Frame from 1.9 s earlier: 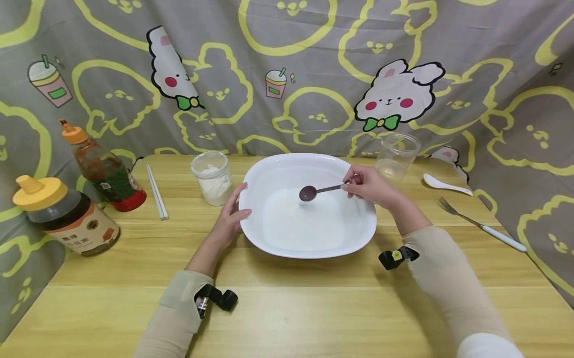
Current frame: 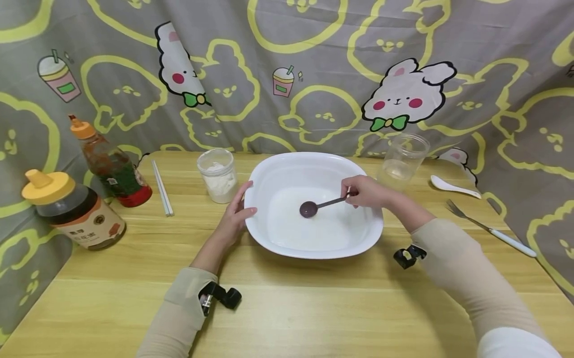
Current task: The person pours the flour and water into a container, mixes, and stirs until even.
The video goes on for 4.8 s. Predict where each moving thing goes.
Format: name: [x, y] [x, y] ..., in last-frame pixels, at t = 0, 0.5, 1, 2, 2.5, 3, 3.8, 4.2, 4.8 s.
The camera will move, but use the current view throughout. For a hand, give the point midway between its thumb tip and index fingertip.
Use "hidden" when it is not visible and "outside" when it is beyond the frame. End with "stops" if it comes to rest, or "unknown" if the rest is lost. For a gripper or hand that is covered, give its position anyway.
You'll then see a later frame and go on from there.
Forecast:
dark brown long-handled spoon: [326, 204] [317, 193] [324, 203] [323, 203] [319, 197] [320, 209] [317, 211] [339, 203] [315, 204]
right hand: [346, 200] [335, 194] [343, 201] [342, 201] [337, 197] [340, 206] [339, 208] [358, 199] [337, 202]

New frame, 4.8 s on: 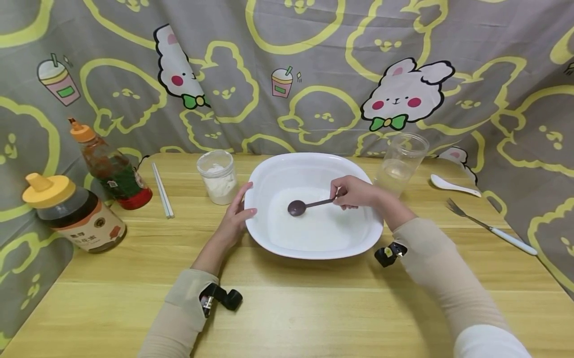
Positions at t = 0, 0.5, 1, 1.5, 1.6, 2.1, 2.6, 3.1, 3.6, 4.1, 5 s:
dark brown long-handled spoon: [315, 204] [330, 198] [306, 205] [324, 210] [328, 204] [305, 209] [315, 234] [332, 205] [307, 214] [316, 225] [313, 215]
right hand: [336, 202] [349, 196] [325, 204] [342, 206] [346, 203] [323, 209] [335, 225] [351, 201] [326, 211] [335, 219] [333, 213]

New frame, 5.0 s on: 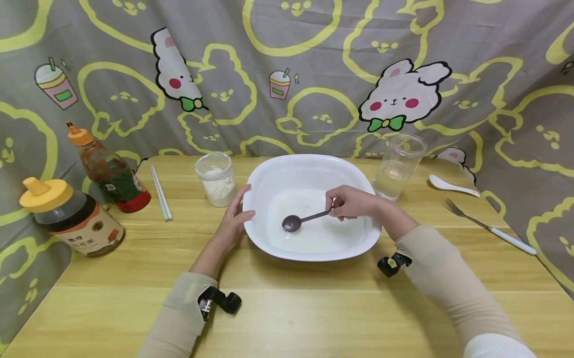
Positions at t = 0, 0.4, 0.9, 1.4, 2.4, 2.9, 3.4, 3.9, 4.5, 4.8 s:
dark brown long-handled spoon: [311, 217] [328, 217] [314, 211] [328, 217] [336, 210] [320, 193] [307, 213] [317, 197] [295, 213] [310, 221]
right hand: [332, 214] [347, 211] [333, 208] [346, 214] [355, 207] [336, 195] [325, 210] [333, 198] [312, 212] [328, 215]

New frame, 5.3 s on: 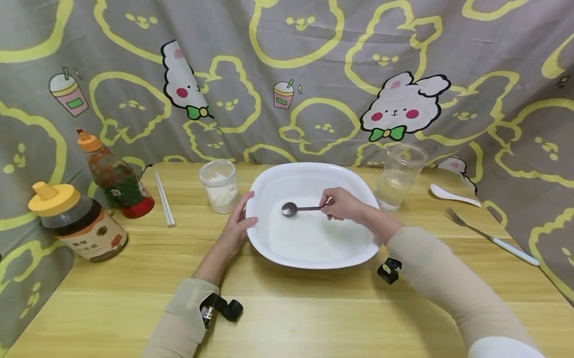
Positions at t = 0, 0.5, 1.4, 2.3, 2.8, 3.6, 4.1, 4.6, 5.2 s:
dark brown long-handled spoon: [307, 209] [298, 228] [312, 211] [320, 206] [321, 243] [337, 206] [321, 225] [335, 209] [323, 226]
right hand: [323, 211] [317, 226] [329, 213] [335, 209] [340, 235] [354, 205] [341, 220] [351, 208] [343, 221]

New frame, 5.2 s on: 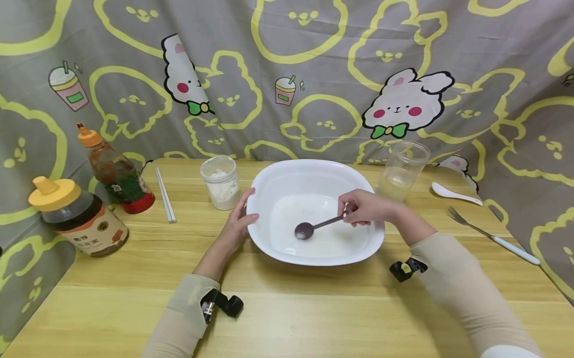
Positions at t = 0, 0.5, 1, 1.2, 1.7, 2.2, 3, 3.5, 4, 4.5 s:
dark brown long-handled spoon: [324, 224] [336, 201] [303, 208] [301, 222] [329, 217] [306, 236] [325, 205] [329, 237] [345, 209] [315, 204]
right hand: [344, 219] [352, 201] [320, 209] [320, 220] [347, 214] [328, 230] [342, 208] [349, 228] [365, 205] [333, 205]

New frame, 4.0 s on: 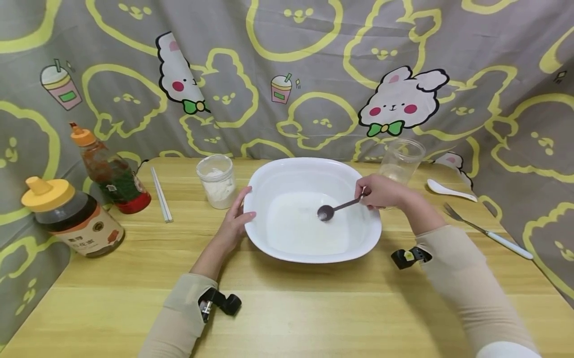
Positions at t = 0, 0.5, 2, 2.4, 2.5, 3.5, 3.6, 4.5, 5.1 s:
dark brown long-handled spoon: [342, 207] [312, 202] [305, 213] [316, 237] [331, 236] [302, 220] [301, 227] [316, 206] [326, 218]
right hand: [362, 203] [330, 203] [325, 213] [337, 229] [352, 225] [321, 219] [322, 224] [333, 206] [344, 214]

